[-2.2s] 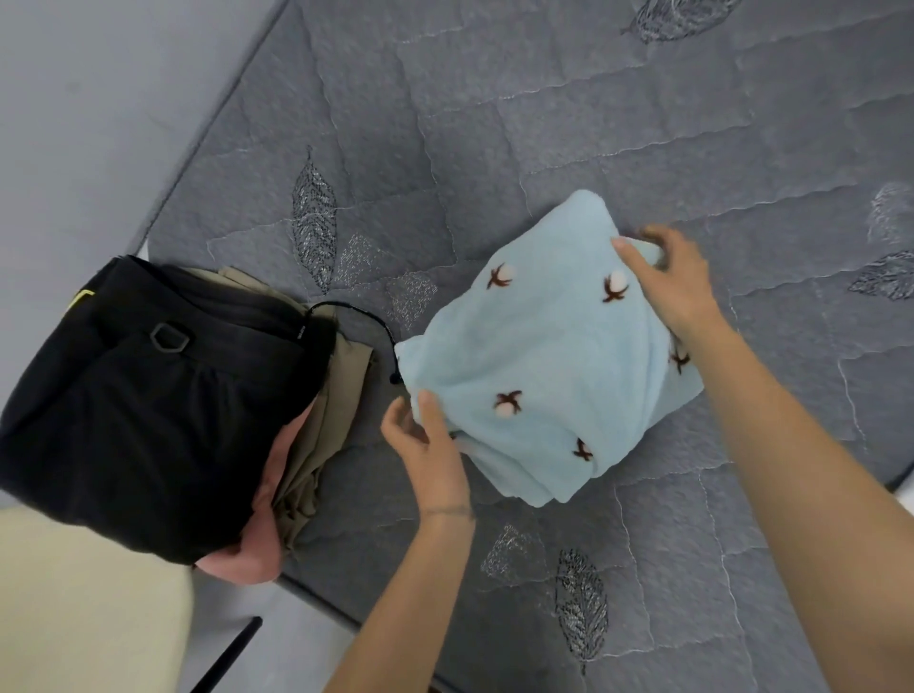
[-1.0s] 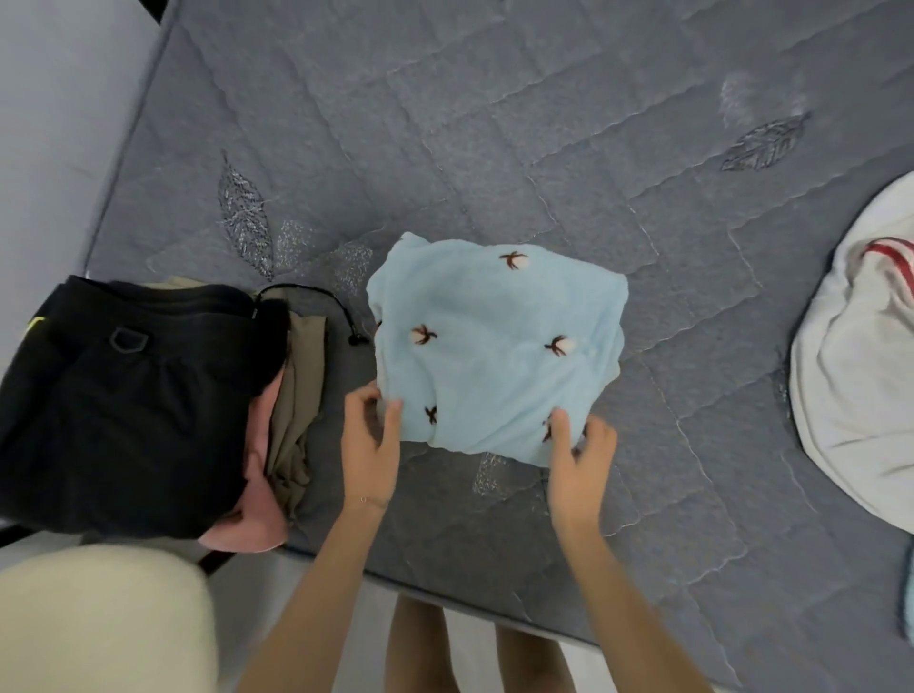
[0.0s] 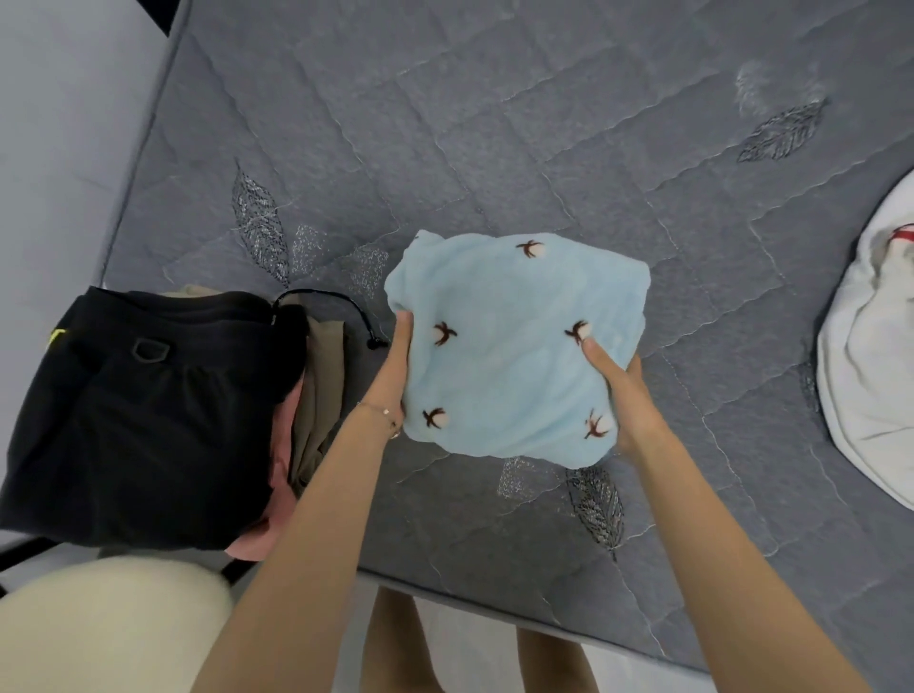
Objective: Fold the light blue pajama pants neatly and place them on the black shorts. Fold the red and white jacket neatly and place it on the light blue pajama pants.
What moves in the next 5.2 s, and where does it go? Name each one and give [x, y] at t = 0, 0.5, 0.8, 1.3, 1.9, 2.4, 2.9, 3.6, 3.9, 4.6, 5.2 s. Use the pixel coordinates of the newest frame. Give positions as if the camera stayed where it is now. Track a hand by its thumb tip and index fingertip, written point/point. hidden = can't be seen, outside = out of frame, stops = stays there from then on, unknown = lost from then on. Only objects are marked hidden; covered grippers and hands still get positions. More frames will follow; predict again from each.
light blue pajama pants: [514, 347] [339, 332] [87, 381] [178, 411] [133, 379] stops
left hand: [412, 305]/[452, 316] [110, 284]/[170, 270] outside [7, 385]/[26, 397] [31, 452]/outside outside outside outside outside outside unknown
right hand: [581, 341]/[602, 327] [409, 341]/[445, 298] [101, 411]/[207, 350] [187, 421]/[263, 382] [231, 497]/[323, 402] outside outside outside outside outside unknown

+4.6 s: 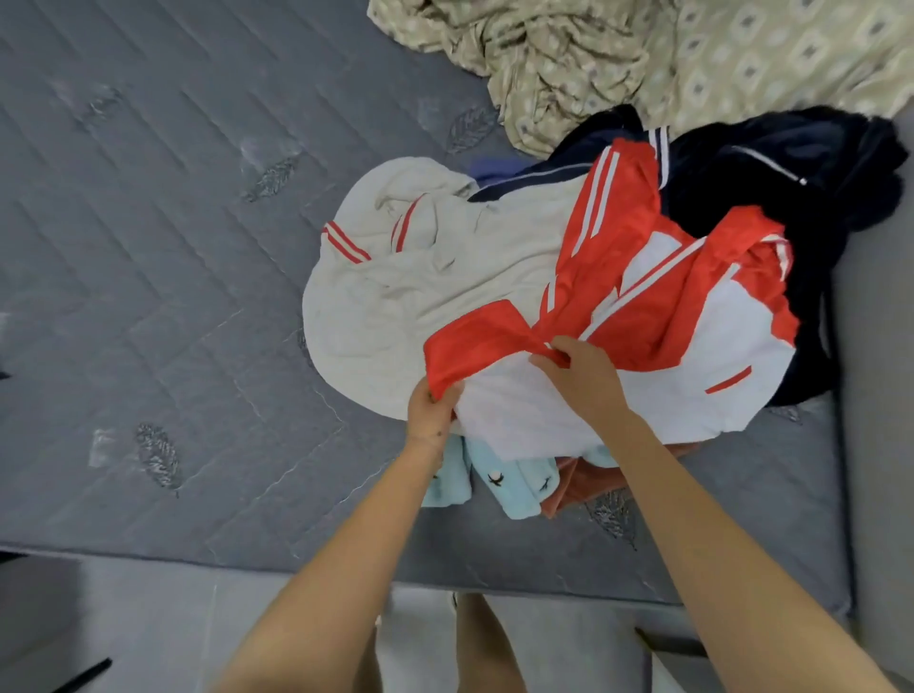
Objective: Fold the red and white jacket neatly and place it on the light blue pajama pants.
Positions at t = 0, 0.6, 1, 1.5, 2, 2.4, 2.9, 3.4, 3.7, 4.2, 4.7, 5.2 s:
red and white jacket: [614, 321] [241, 246] outside outside outside outside outside hidden hidden outside outside [134, 310]
left hand: [461, 385]/[462, 383] outside unknown
right hand: [533, 355]/[548, 367] [64, 123]/[134, 210] unknown

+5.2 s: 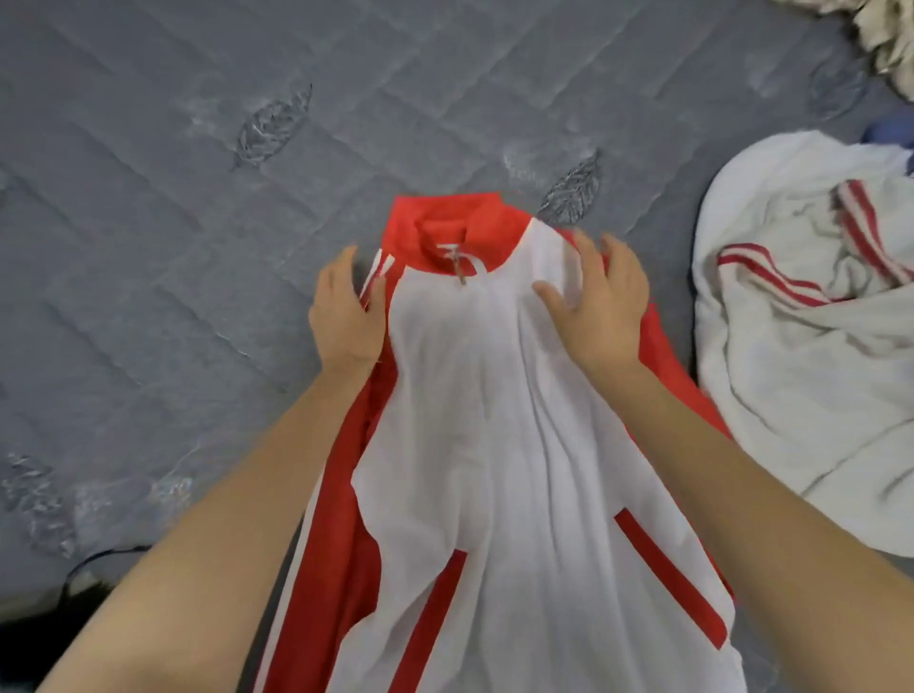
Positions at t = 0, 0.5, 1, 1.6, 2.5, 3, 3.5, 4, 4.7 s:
red and white jacket: [500, 457] [494, 440] [494, 440] [444, 498] [506, 490] [524, 459] [533, 444] [527, 439] [519, 431]
left hand: [376, 280]/[354, 251] [398, 317]/[379, 279] [335, 491]/[315, 464] [212, 577]/[210, 574] [365, 364]/[350, 338] [397, 342]/[389, 314] [348, 397]/[337, 397] [337, 333]/[309, 341] [495, 348]/[490, 304]
right hand: [540, 284]/[574, 240] [522, 312]/[547, 272] [410, 417]/[426, 351] [288, 486]/[241, 427] [394, 413]/[414, 343] [586, 312]/[588, 317] [550, 330]/[549, 313] [661, 321]/[653, 326] [653, 349]/[674, 316]

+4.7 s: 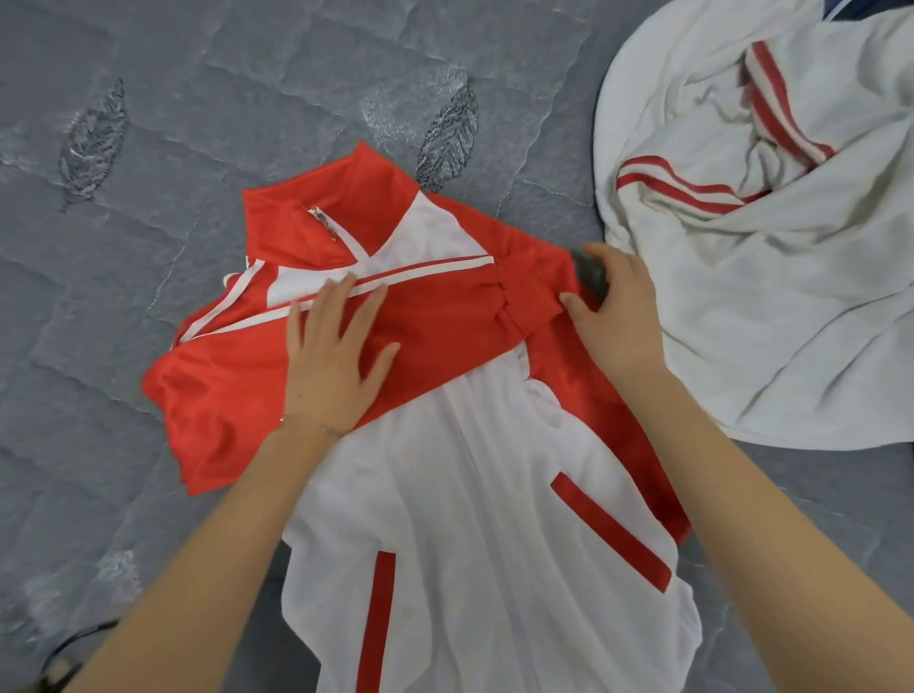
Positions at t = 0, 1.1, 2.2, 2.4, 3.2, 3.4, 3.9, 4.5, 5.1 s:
red and white jacket: [443, 421] [520, 431] [603, 435] [628, 428] [687, 416] [683, 420] [539, 422] [431, 443] [433, 435]
left hand: [391, 342]/[377, 292] [643, 259]/[668, 259] [803, 262]/[792, 275] [800, 198]/[786, 214] [913, 149]/outside outside [551, 240]/[548, 221] [205, 372]/[171, 358] [297, 419]/[273, 376]
right hand: [567, 297]/[584, 254] [709, 284]/[686, 298] [826, 292]/[842, 276] outside/[902, 294] outside outside [748, 225]/[781, 143] [479, 309]/[500, 253] [540, 242]/[538, 220]

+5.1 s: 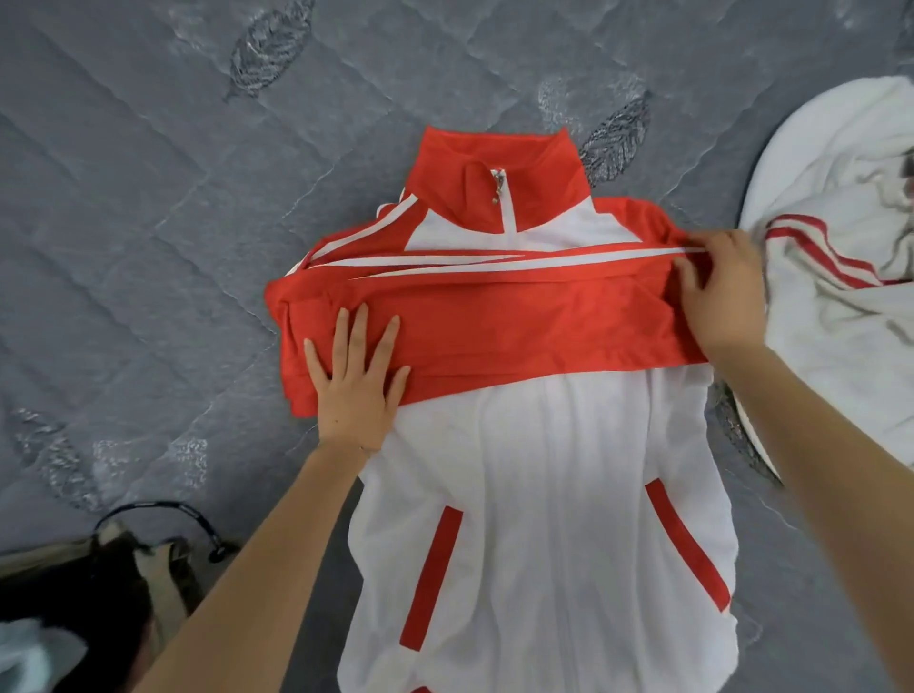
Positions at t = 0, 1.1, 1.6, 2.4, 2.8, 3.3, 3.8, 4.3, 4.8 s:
red and white jacket: [521, 414] [524, 407] [530, 398] [524, 436] [524, 436] [524, 436] [515, 452] [525, 507] [527, 525]
left hand: [406, 363]/[390, 317] [488, 345]/[467, 297] [493, 344]/[473, 294] [507, 439]/[495, 381] [475, 508]/[462, 451] [441, 620]/[415, 561] [432, 683]/[406, 650] outside outside/[381, 688]
right hand: [685, 265]/[686, 245] [696, 213]/[707, 225] [665, 215]/[681, 186] [590, 416]/[618, 349] [573, 519]/[605, 452] [599, 616]/[630, 551] [644, 690]/[691, 620] outside outside

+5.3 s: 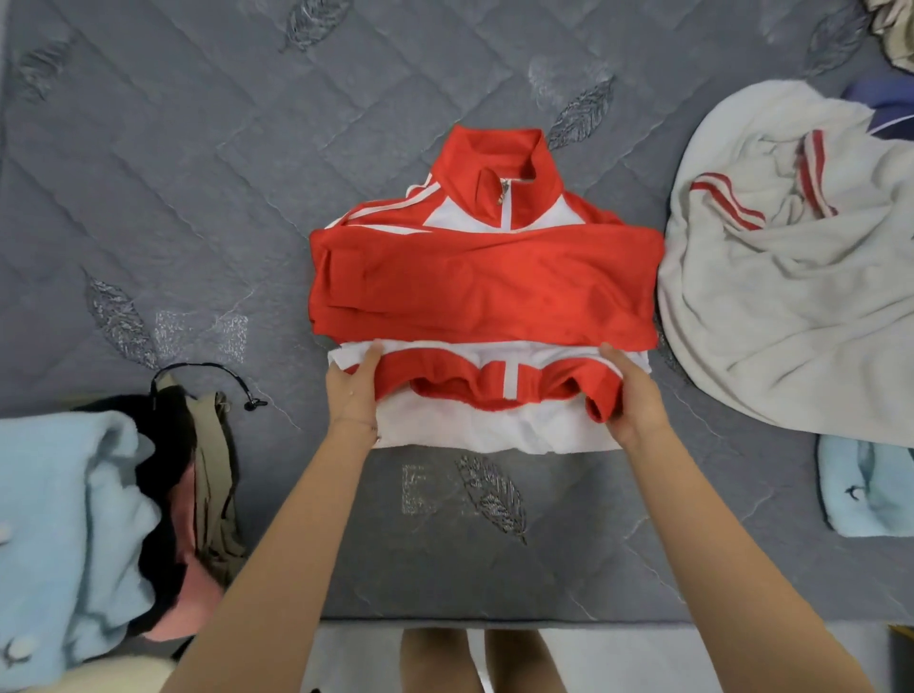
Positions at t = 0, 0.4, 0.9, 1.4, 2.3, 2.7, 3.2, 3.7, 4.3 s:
red and white jacket: [486, 307] [489, 276] [493, 277] [488, 279] [446, 275] [402, 269] [401, 272] [394, 278] [427, 359]
left hand: [381, 344]/[370, 342] [389, 235]/[373, 231] [438, 313]/[423, 266] [506, 287]/[489, 232] [460, 262]/[468, 256] [361, 296]/[353, 267] [407, 333]/[395, 287] [400, 361]/[399, 336] [418, 381]/[414, 338]
right hand: [598, 349]/[592, 349] [637, 227]/[630, 229] [574, 302]/[598, 265] [609, 275]/[638, 268] [519, 239]/[517, 225] [408, 224]/[409, 217] [412, 281]/[418, 248] [395, 244]/[399, 173] [478, 363]/[517, 338]

